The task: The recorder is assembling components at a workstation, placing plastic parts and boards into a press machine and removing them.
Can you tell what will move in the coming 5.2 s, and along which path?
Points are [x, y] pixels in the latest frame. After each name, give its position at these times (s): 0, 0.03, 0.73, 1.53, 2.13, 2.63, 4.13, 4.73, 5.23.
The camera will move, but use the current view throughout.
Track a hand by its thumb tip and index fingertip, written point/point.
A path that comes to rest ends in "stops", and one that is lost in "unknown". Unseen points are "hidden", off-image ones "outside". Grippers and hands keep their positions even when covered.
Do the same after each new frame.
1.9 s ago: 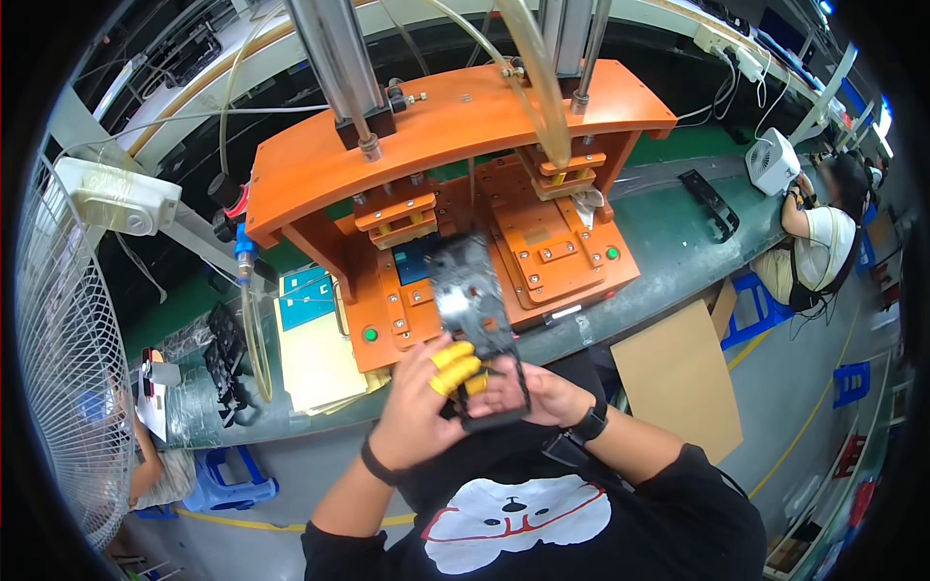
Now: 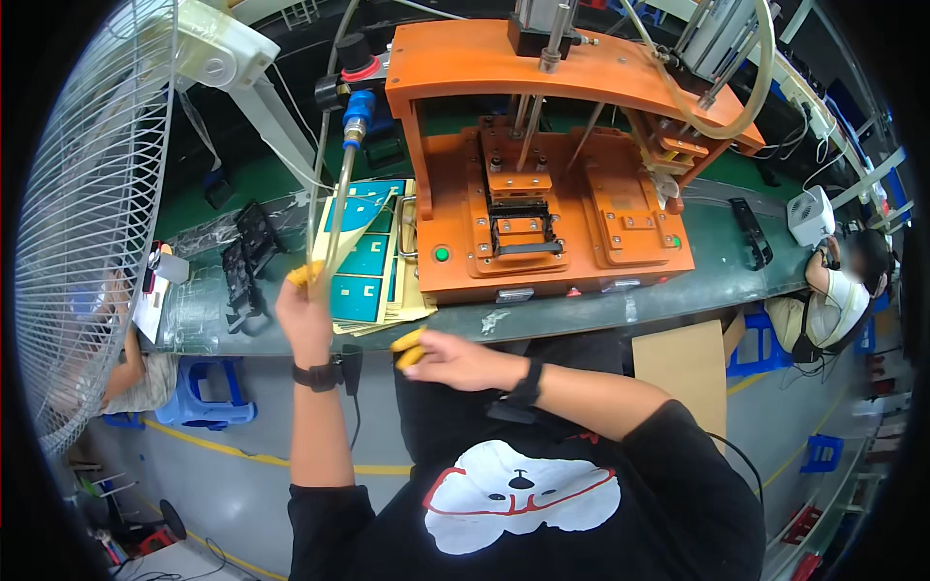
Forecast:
black plastic phone frame: [520, 221] [520, 221] [520, 221] [520, 221] [520, 221] [522, 193] hidden hidden hidden
black plastic phone frame: hidden hidden hidden hidden hidden hidden hidden [709, 154] [725, 191]
blue adhesive film: [363, 206] [358, 208] [343, 333] [535, 349] [549, 359] [561, 367] [516, 186] [540, 179] [540, 179]
yellow backing sheet: [343, 237] [339, 241] [380, 371] [637, 392] [624, 433] hidden hidden hidden hidden
left hand: [327, 274]/[323, 270] [326, 279]/[321, 272] [376, 379]/[366, 353] [434, 373]/[447, 348] [518, 360]/[526, 342] [506, 389]/[509, 366] [450, 175]/[460, 136] [445, 210]/[432, 186] [394, 280]/[392, 257]
right hand: [411, 370]/[398, 352] [390, 373]/[376, 356] [379, 357]/[376, 358] [647, 393]/[639, 388] [641, 453]/[640, 459] [524, 271]/[528, 247] [722, 211]/[727, 208] [713, 179]/[716, 165] [728, 192]/[728, 190]

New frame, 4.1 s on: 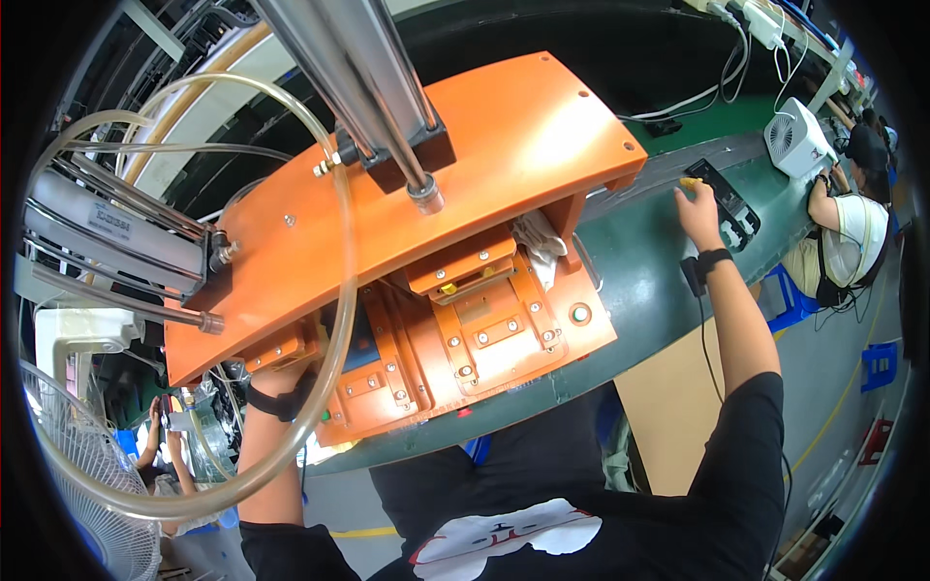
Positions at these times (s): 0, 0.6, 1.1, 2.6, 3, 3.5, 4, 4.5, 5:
black plastic phone frame: hidden [640, 123] [661, 181] [332, 382] [332, 382] [332, 382] [332, 382] [361, 427] [630, 197]
blue adhesive film: [353, 337] [356, 337] [356, 337] hidden hidden hidden hidden hidden [614, 188]
blue adhesive film: [292, 425] [292, 425] [292, 425] [292, 425] [298, 422] [217, 415] [337, 516] [351, 443] [343, 334]
left hand: [319, 322]/[306, 287] [320, 366]/[307, 341] [304, 437]/[296, 419] [319, 430]/[309, 424] [311, 421]/[298, 411] [204, 422]/[200, 416] [326, 510]/[318, 496] [329, 406]/[322, 379] [312, 310]/[302, 285]
right hand: [678, 190]/[685, 182] [656, 152]/[656, 131] [668, 177]/[669, 172] [362, 459]/[327, 428] [340, 476]/[323, 448] [346, 477]/[333, 451] [391, 453]/[370, 437] [448, 446]/[441, 426] [685, 237]/[669, 230]

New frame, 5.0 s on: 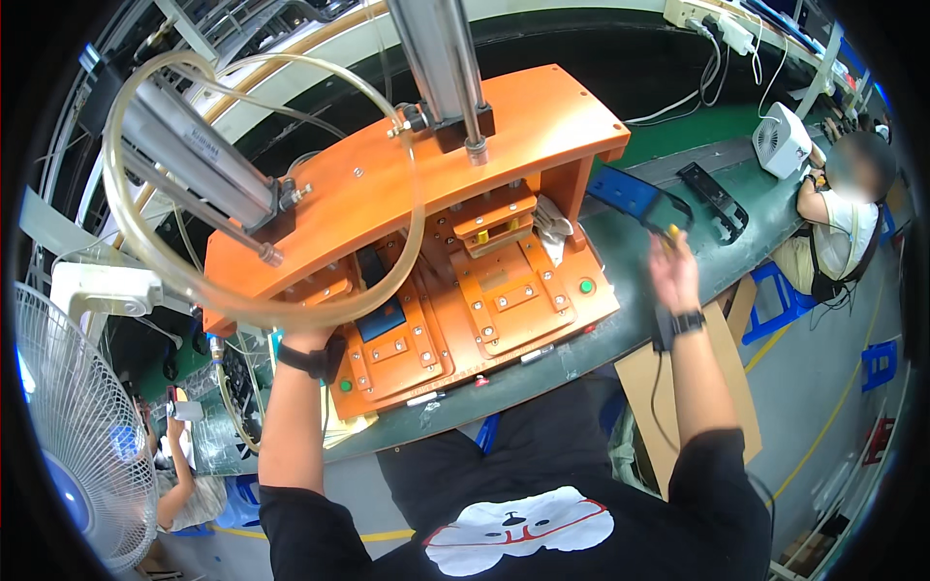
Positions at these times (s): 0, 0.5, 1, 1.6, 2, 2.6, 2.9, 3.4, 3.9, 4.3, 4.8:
black plastic phone frame: [713, 202] [713, 202] [720, 222] [483, 414] [382, 338] stops
left hand: [344, 286]/[336, 262] [338, 279]/[329, 247] [349, 366]/[339, 336] [493, 503]/[481, 459] [395, 384]/[373, 336] [389, 402]/[360, 349] [358, 415]/[341, 388] [348, 394]/[331, 378] [341, 393]/[327, 384] [295, 383]/[286, 374] [344, 396]/[334, 390]
right hand: [686, 233]/[672, 228] [639, 179]/[653, 163] [728, 253]/[729, 260] [536, 495]/[471, 447] [484, 423]/[458, 405] [495, 451]/[490, 431] [458, 453]/[452, 433] [377, 450]/[373, 433] [379, 448]/[361, 430] [379, 451]/[355, 428] [379, 450]/[373, 434]

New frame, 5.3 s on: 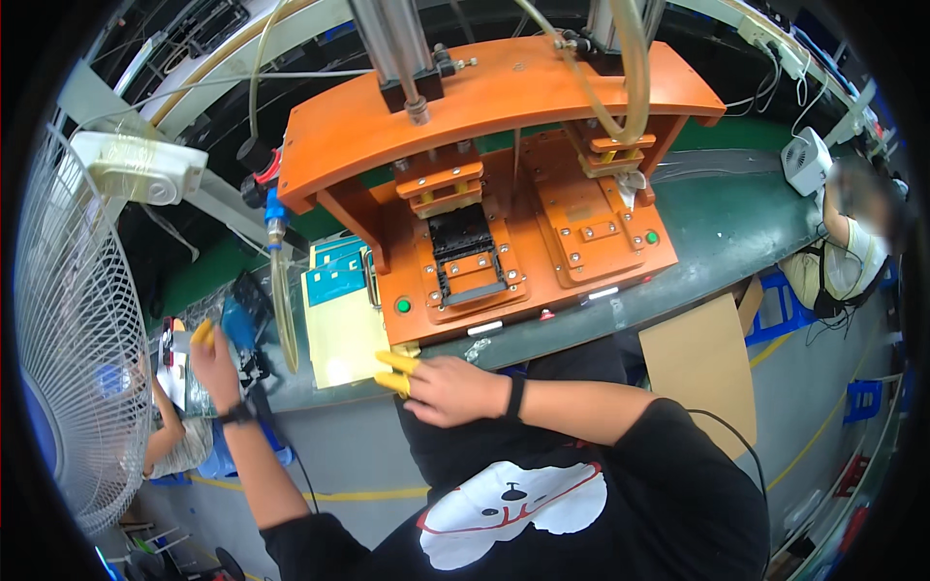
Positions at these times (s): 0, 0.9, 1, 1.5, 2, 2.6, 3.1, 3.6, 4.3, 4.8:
black plastic phone frame: [464, 244] [732, 245] [723, 218] hidden hidden hidden hidden hidden hidden hidden
blue adhesive film: hidden [715, 234] [711, 206] hidden hidden hidden hidden hidden hidden hidden
blue adhesive film: [240, 322] [459, 247] [448, 227] [453, 219] stops
blue plastic stool: hidden hidden hidden hidden hidden hidden [587, 414] [572, 437] [578, 453] [506, 390]
left hand: [221, 330]/[215, 324] [419, 210]/[417, 187] [402, 201]/[400, 174] [417, 201]/[413, 178] [414, 193]/[408, 175] [418, 282]/[410, 254] [396, 415]/[396, 410] [462, 393]/[460, 389] [474, 386]/[474, 384] [481, 430]/[480, 416]
right hand: [418, 404]/[391, 378] [780, 291]/[770, 280] [757, 265]/[748, 257] [647, 146]/[646, 152] [680, 270]/[675, 266] [657, 384]/[654, 384] [577, 469]/[575, 467] [579, 454]/[561, 458] [588, 456]/[575, 465] [603, 458]/[600, 447]

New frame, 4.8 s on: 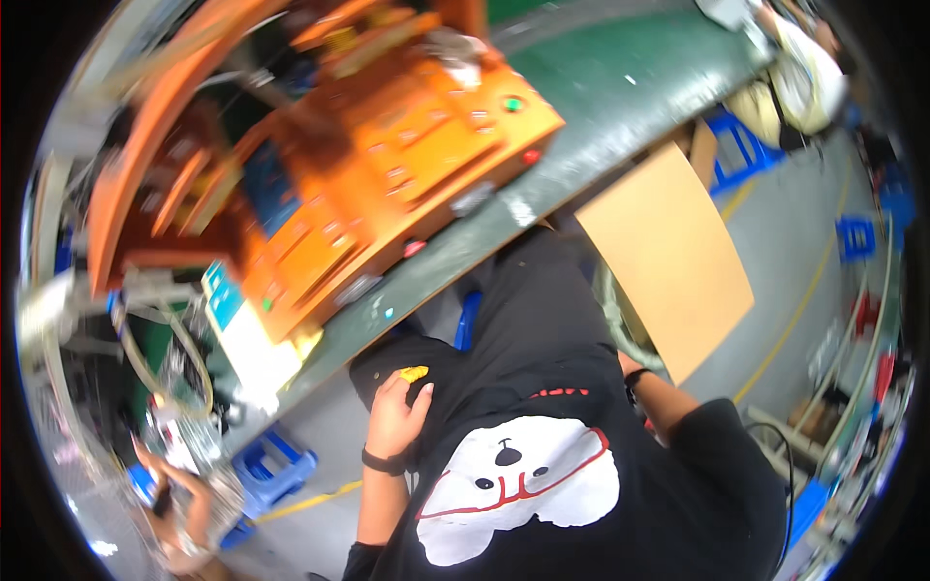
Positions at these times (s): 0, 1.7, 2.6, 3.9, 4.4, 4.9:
black plastic phone frame: hidden [308, 493] [273, 222] stops
blue adhesive film: [222, 298] [222, 298] [222, 298] [229, 305] [293, 393] [352, 388]
yellow backing sheet: [247, 337] [247, 337] [247, 337] [248, 334] [326, 405] [389, 383]
left hand: [424, 386]/[419, 372] [318, 535]/[304, 493] [313, 272]/[283, 212] [277, 366]/[272, 356] [393, 435]/[372, 416] [337, 409]/[330, 395]
right hand: [591, 361]/[586, 349] [464, 350]/[457, 330] [535, 341]/[531, 323] [415, 363]/[407, 350] [342, 375]/[340, 373] [428, 376]/[433, 368]

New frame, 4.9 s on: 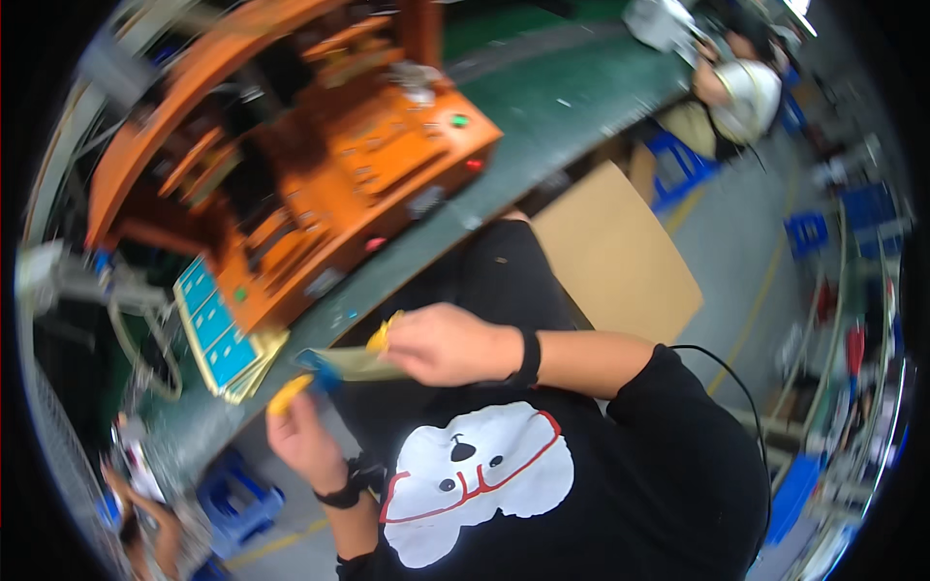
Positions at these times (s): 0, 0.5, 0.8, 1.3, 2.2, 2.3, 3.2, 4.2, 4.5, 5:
black plastic phone frame: [257, 200] [257, 200] [257, 200] [257, 200] [600, 100] [588, 94] hidden hidden hidden hidden
black plastic phone frame: hidden hidden hidden hidden hidden hidden hidden [557, 73] [389, 189] [252, 202]
blue adhesive film: [317, 373] [406, 363] [411, 358] [357, 304] [282, 218] [275, 212] [265, 194] [265, 194] [265, 194] hidden
yellow backing sheet: [353, 363] [569, 330] [577, 331] hidden hidden hidden hidden hidden hidden hidden
left hand: [302, 396]/[294, 383] [345, 369]/[343, 361] [359, 368]/[355, 356] [348, 374]/[346, 365] [244, 195]/[247, 184] [243, 196]/[242, 186] [229, 242]/[223, 233] [287, 285]/[250, 257] [245, 308]/[232, 283] [278, 350]/[256, 341]
right hand: [389, 357]/[394, 350] [569, 349]/[570, 354] [592, 348]/[584, 354] [430, 252]/[425, 214] [651, 151]/[640, 144] [638, 143]/[627, 138] [483, 64]/[487, 48] [627, 59]/[618, 51] [506, 251]/[497, 233] [292, 251]/[279, 237]

